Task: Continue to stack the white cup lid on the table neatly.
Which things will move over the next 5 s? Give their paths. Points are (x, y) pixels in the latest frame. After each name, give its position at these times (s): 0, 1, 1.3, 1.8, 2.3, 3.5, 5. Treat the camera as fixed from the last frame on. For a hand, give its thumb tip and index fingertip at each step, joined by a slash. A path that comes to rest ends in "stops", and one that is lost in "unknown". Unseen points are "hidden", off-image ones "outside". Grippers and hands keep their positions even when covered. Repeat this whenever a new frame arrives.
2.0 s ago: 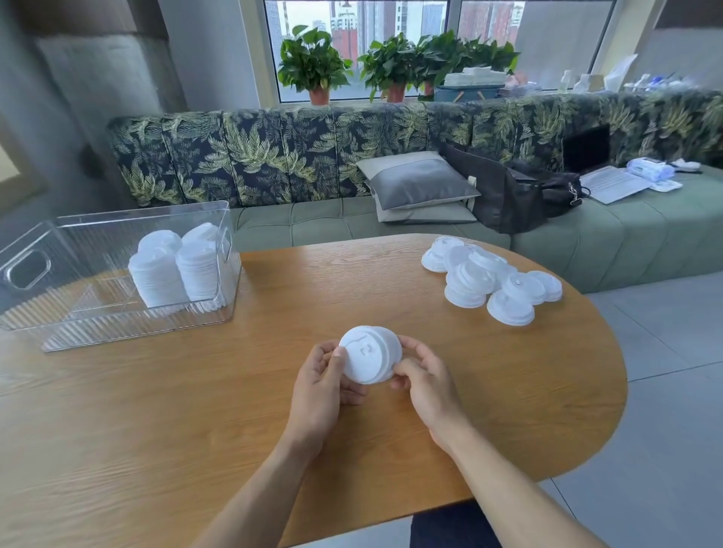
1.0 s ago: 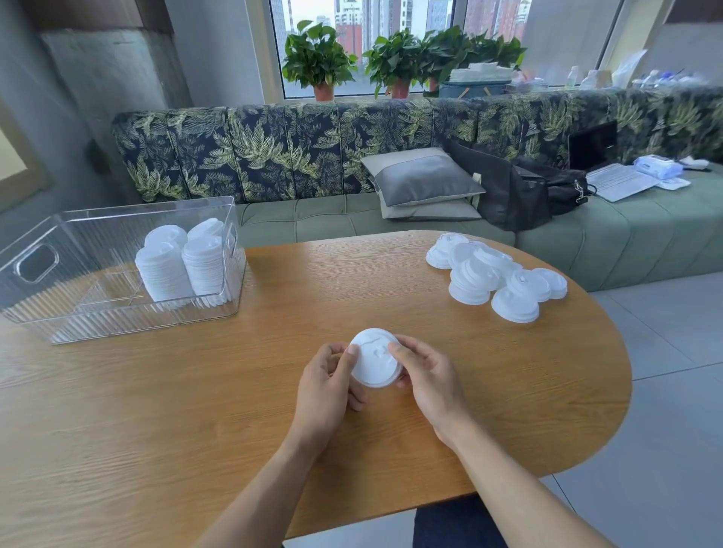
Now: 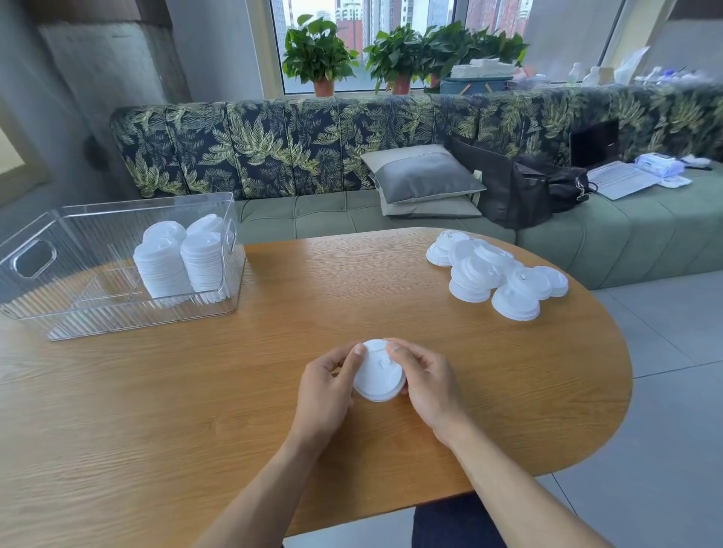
stack of white cup lids: (378, 369) (476, 319) (489, 300) (477, 305) (412, 325) (344, 345) (359, 360)
small stack of white cup lids: (529, 284) (529, 284) (532, 283) (541, 282) (468, 312) (389, 340) hidden
left hand: (360, 345)/(371, 343) (461, 306)/(462, 323) (474, 288)/(476, 306) (460, 293)/(463, 316) (396, 313)/(403, 328) (320, 338)/(334, 348) (339, 348)/(343, 351)
right hand: (391, 345)/(382, 342) (521, 304)/(533, 298) (520, 287)/(559, 283) (522, 284)/(559, 277) (452, 331)/(492, 303) (401, 338)/(409, 325) (366, 355)/(374, 335)

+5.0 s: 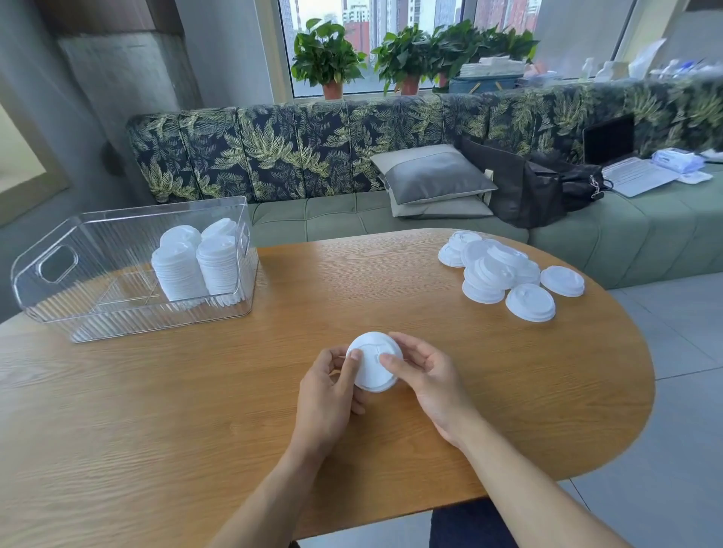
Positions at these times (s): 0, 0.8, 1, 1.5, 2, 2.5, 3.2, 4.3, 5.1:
stack of white cup lids: (374, 362) (373, 347) (373, 349) (374, 350) (444, 331) (476, 308) (458, 320) (354, 338) (355, 337)
small stack of white cup lids: (530, 303) (530, 303) (530, 303) (530, 303) (530, 303) (531, 301) (514, 318) (412, 339) (412, 334)
left hand: (354, 350)/(357, 353) (368, 357)/(360, 352) (356, 349)/(358, 353) (354, 346)/(360, 355) (435, 326)/(430, 334) (469, 304)/(459, 312) (446, 321)/(447, 332) (339, 339)/(348, 353) (339, 340)/(348, 354)
right hand: (381, 357)/(388, 337) (388, 356)/(392, 339) (395, 345)/(389, 340) (394, 347)/(392, 341) (477, 318)/(481, 314) (516, 306)/(561, 288) (489, 330)/(532, 310) (417, 347)/(438, 327) (418, 344)/(420, 334)

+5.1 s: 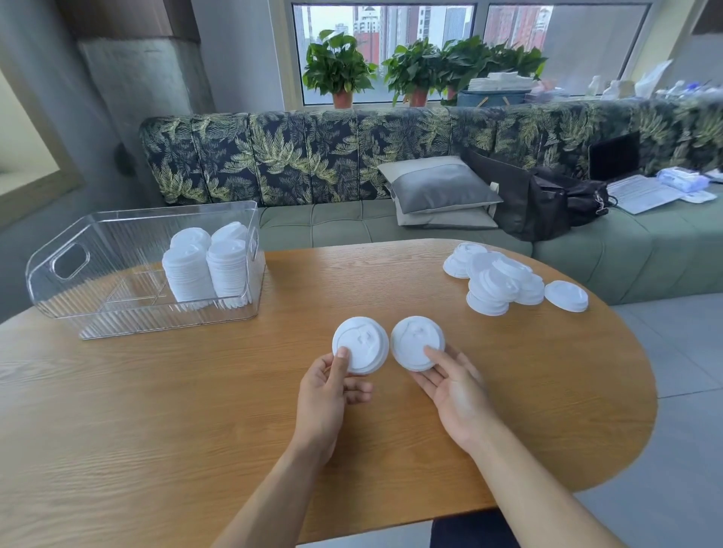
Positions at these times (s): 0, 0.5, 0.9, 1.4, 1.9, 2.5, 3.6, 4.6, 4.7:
stack of white cup lids: (360, 345) (378, 351) (381, 355) (383, 357) (378, 360) (367, 362) (378, 369) stops
small stack of white cup lids: (417, 343) (422, 360) (406, 352) hidden hidden hidden hidden hidden hidden
left hand: (344, 347)/(353, 361) (359, 351)/(371, 360) (361, 354)/(376, 363) (367, 358)/(361, 341) (404, 388)/(360, 324) (396, 384)/(357, 334) (402, 400)/(368, 334) stops
right hand: (422, 353)/(424, 344) (438, 341)/(415, 342) (411, 356)/(392, 346) (408, 360)/(389, 354) (398, 369)/(388, 365) (392, 365)/(385, 369) (408, 346)/(397, 348) (393, 354)/(380, 353) (394, 353)/(379, 354)

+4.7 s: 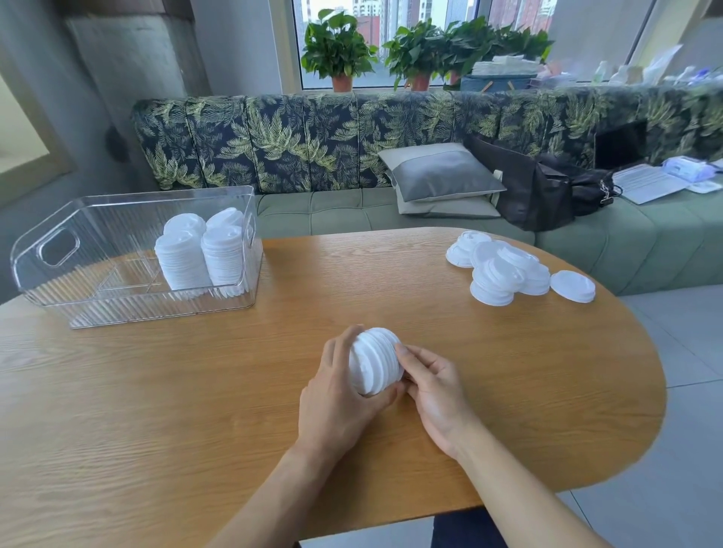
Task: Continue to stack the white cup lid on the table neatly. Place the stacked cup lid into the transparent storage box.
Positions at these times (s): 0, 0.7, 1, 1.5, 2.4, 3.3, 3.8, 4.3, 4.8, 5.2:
stack of white cup lids: (375, 360) (388, 352) (379, 355) (383, 352) (208, 378) (121, 242) (154, 254) (149, 263) stops
left hand: (409, 390)/(365, 326) (372, 352)/(370, 338) (360, 344)/(366, 351) (378, 360)/(349, 331) (235, 403)/(204, 344) (138, 262)/(104, 237) (171, 271)/(139, 252) (147, 251)/(144, 249) (172, 265)/(154, 292) (320, 351)/(296, 384)
right hand: (397, 344)/(381, 345) (400, 350)/(400, 335) (400, 347)/(391, 335) (403, 341)/(392, 340) (213, 390)/(213, 362) (177, 316)/(165, 321) (178, 304)/(166, 306) (182, 304)/(170, 308) (224, 335)/(213, 340) (367, 354)/(362, 371)

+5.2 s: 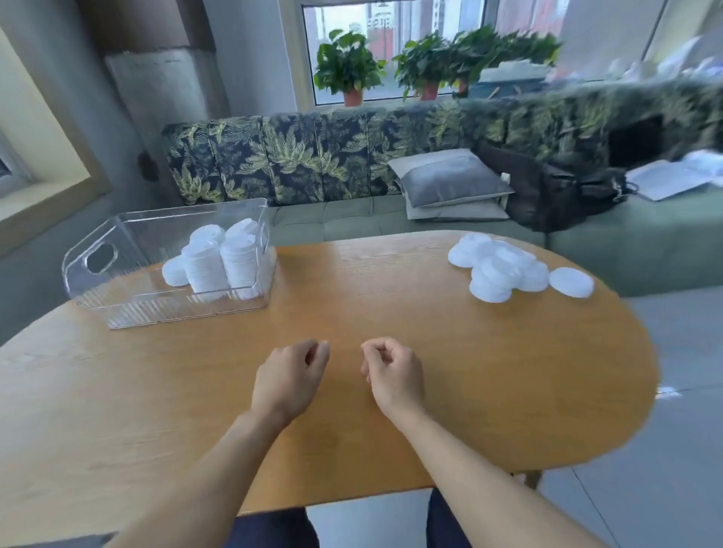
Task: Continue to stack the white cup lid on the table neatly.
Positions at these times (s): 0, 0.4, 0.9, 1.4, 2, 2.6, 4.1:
white cup lid: (572, 281) (572, 281) (572, 281) (574, 281) (504, 301) (431, 296) (389, 327)
white cup lid: (495, 271) (495, 271) (495, 271) (495, 271) (495, 271) (495, 271) (415, 321)
left hand: (324, 343)/(302, 372) (435, 355)/(430, 348) (494, 314)/(469, 271) (508, 295)/(485, 257) (489, 301)/(488, 302) (415, 297)/(416, 295) (371, 331)/(377, 318)
right hand: (367, 346)/(362, 361) (483, 333)/(476, 327) (563, 297)/(591, 278) (558, 281)/(597, 273) (479, 309)/(517, 285) (486, 280)/(528, 276) (423, 335)/(423, 307)

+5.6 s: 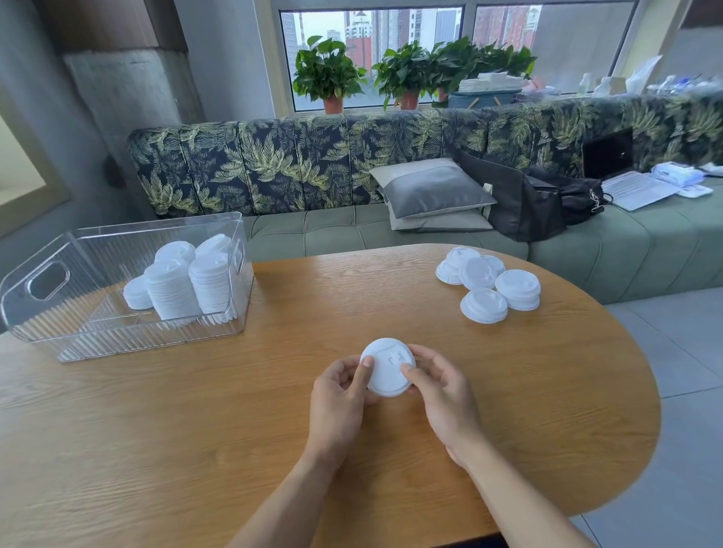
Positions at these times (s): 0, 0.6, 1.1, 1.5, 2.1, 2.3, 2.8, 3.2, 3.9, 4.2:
white cup lid: (387, 366) (393, 351) (391, 353) (418, 342) (438, 316) (437, 318) (415, 329) (380, 339) (385, 343) (397, 350)
small stack of white cup lids: (485, 304) (485, 304) (485, 304) (485, 304) (488, 302) (491, 301) (462, 334) (420, 348) stops
left hand: (367, 357)/(372, 359) (378, 364)/(374, 365) (378, 363)/(372, 368) (407, 350)/(398, 353) (427, 322)/(419, 329) (426, 323)/(418, 331) (404, 341)/(404, 347) (370, 356)/(374, 361) (377, 362)/(373, 360) (388, 364)/(380, 363)
right hand: (403, 366)/(405, 349) (401, 366)/(412, 349) (421, 358)/(434, 341) (471, 339)/(484, 323) (473, 301)/(508, 301) (471, 304)/(506, 300) (438, 353)/(471, 320) (407, 356)/(424, 334) (428, 354)/(426, 338) (428, 365)/(425, 350)

